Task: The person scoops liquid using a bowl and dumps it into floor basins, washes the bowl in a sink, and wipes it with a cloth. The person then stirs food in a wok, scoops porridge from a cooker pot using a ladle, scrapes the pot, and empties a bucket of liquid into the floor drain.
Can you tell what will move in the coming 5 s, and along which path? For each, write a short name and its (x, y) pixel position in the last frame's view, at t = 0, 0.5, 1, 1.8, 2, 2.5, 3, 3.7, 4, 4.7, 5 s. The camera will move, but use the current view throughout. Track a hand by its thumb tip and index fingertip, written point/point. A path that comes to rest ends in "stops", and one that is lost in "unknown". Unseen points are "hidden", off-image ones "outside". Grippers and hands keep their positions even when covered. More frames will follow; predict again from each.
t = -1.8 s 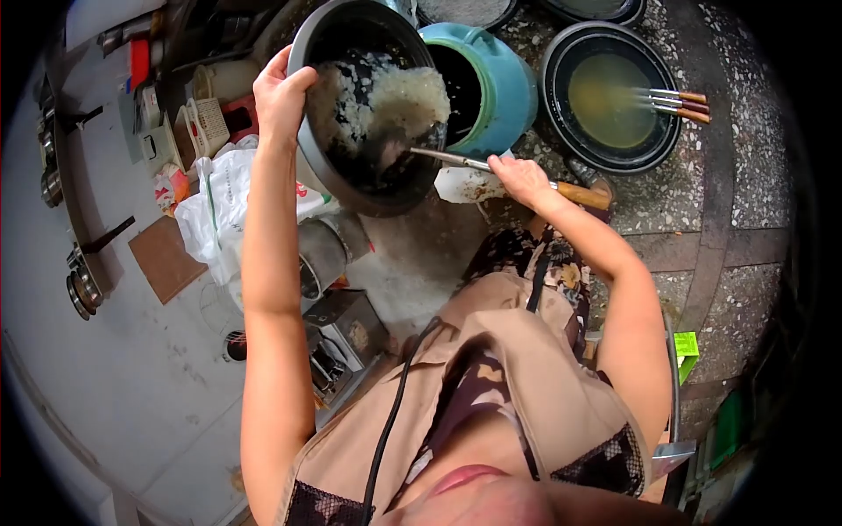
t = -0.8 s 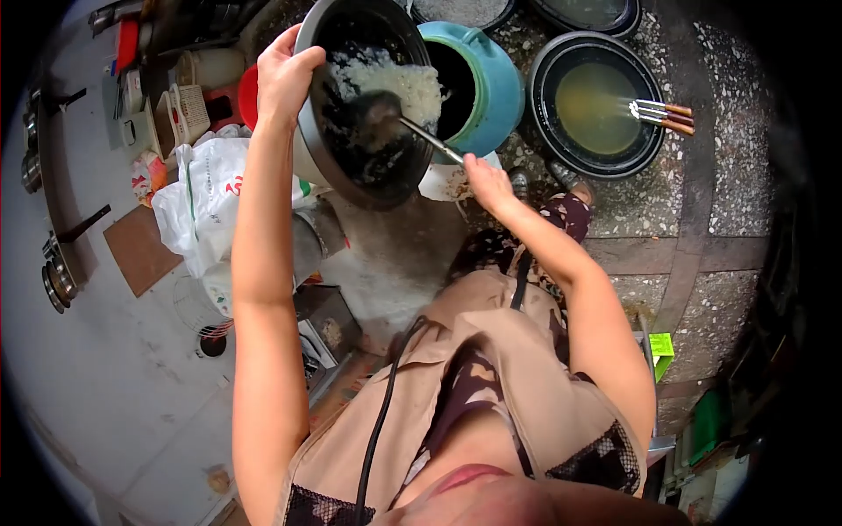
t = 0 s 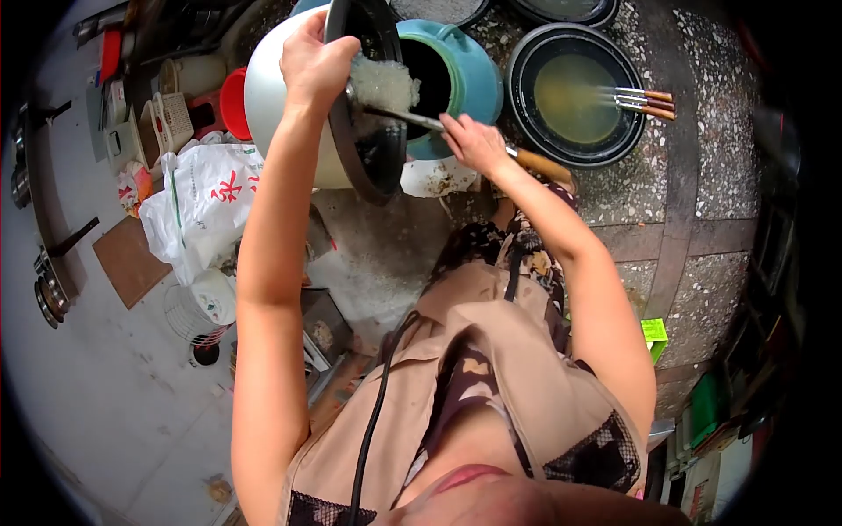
rice cooker pot with dark interior: (329, 100) (330, 93) (321, 102) (307, 103) (307, 103) (300, 104) (386, 77) hidden hidden hidden hidden
metal ladle with wooden handle: (442, 128) (444, 141) (436, 146) (491, 135) (434, 129) (484, 163) (752, 173) hidden hidden hidden hidden
left hand: (351, 43)/(347, 13) (355, 45)/(349, 19) (341, 48)/(338, 17) (330, 46)/(325, 23) (335, 41)/(330, 16) (319, 42)/(317, 19) (303, 108)/(267, 106) unknown
right hand: (447, 135)/(447, 120) (449, 146)/(451, 134) (436, 154)/(436, 139) (505, 156)/(507, 136) (431, 136)/(431, 120) (496, 180)/(497, 183) (749, 190)/(738, 183) unknown

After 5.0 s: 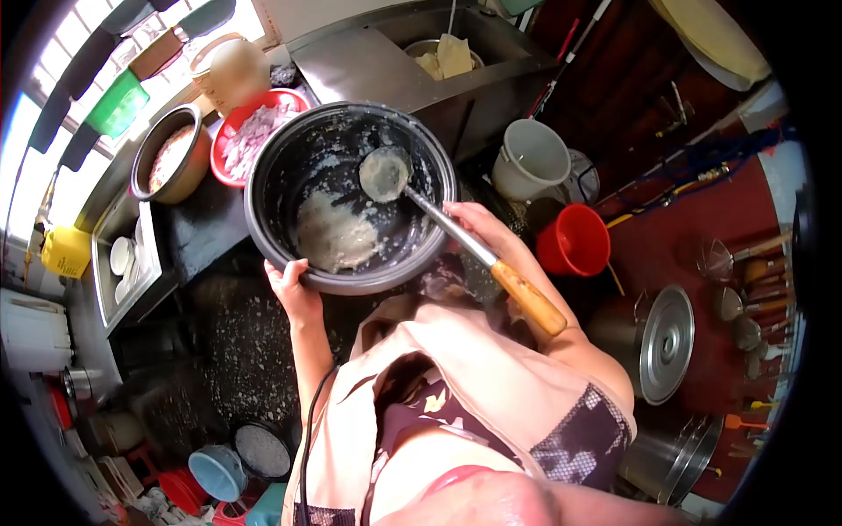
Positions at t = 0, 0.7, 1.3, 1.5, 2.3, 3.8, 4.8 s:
rice cooker pot with dark interior: (350, 197) (366, 101) (373, 90) (367, 88) (256, 218) (402, 373) (315, 370)
metal ladle with wooden handle: (460, 235) (427, 100) (429, 76) (419, 70) (285, 158) (352, 362) (272, 346)
left hand: (301, 262)/(282, 245) (356, 111)/(339, 107) (368, 112)/(367, 112) (366, 110)/(364, 111) (298, 229)/(297, 230) (429, 337)/(430, 335) (331, 347)/(336, 347)
right hand: (448, 204)/(445, 224) outside outside outside (332, 127)/(319, 132) (312, 325)/(313, 324) (260, 353)/(259, 336)

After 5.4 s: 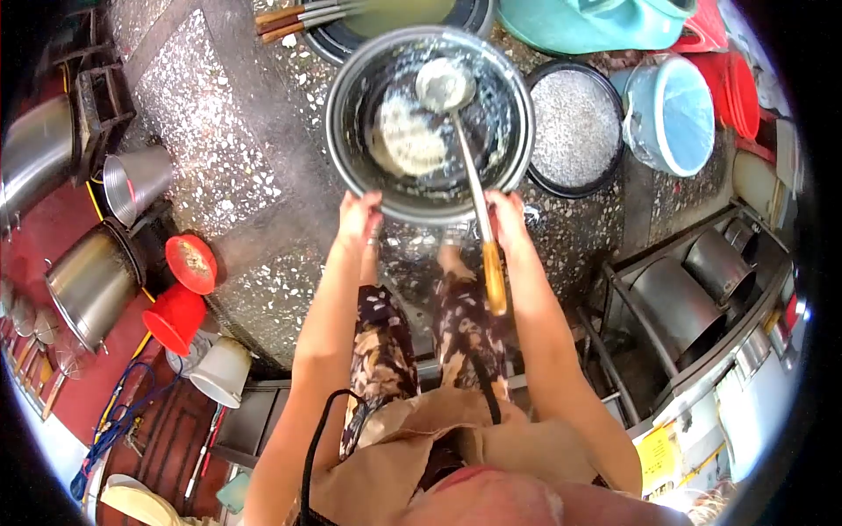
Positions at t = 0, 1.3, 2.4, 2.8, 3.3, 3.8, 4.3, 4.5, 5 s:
rice cooker pot with dark interior: (430, 125) (308, 153) (298, 117) stops
metal ladle with wooden handle: (474, 184) (346, 194) (322, 140) stops
white plastic bucket: (221, 371) (221, 371) (221, 371) (221, 371) (221, 371) (221, 371) (225, 374) (225, 374) (232, 346)
left hand: (378, 195)/(370, 189) (289, 231)/(281, 222) (290, 295)/(290, 287) (382, 441)/(382, 438) (303, 446)/(303, 442) (246, 471)/(239, 477) (246, 470)/(240, 473) (245, 468)/(239, 469) (225, 388)/(228, 385)
right hand: (489, 192)/(491, 194) (360, 172)/(364, 164) (351, 184)/(353, 161) (362, 262)/(366, 266) (260, 361)/(261, 358) (207, 408)/(209, 404) (212, 388)/(213, 384) (214, 391)/(216, 385) (209, 372)/(211, 366)

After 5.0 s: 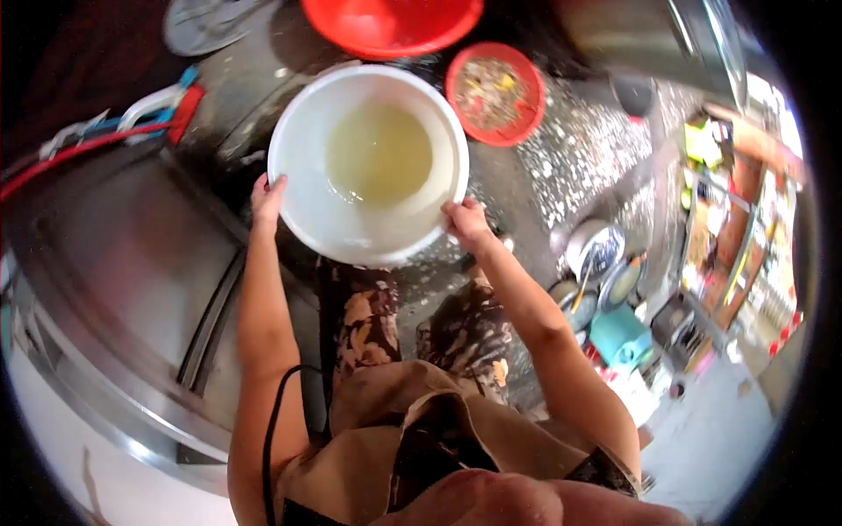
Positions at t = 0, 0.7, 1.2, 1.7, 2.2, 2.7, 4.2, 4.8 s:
white plastic bucket: (368, 164) (544, 236) (581, 251) (542, 241) (547, 244) (558, 246) (587, 261) (593, 265)
left hand: (284, 176)/(276, 172) (585, 269)/(581, 265) (622, 280)/(620, 281) (546, 204)/(525, 205) (553, 202)/(540, 208) (583, 209)/(566, 208) (637, 281)/(623, 275) (642, 297)/(631, 291)
right hand: (444, 204)/(444, 200) (595, 278)/(592, 273) (622, 294)/(620, 290) (614, 289)/(616, 286) (618, 288)/(619, 282) (631, 293)/(630, 288) (645, 298)/(634, 303) (643, 294)/(630, 295)

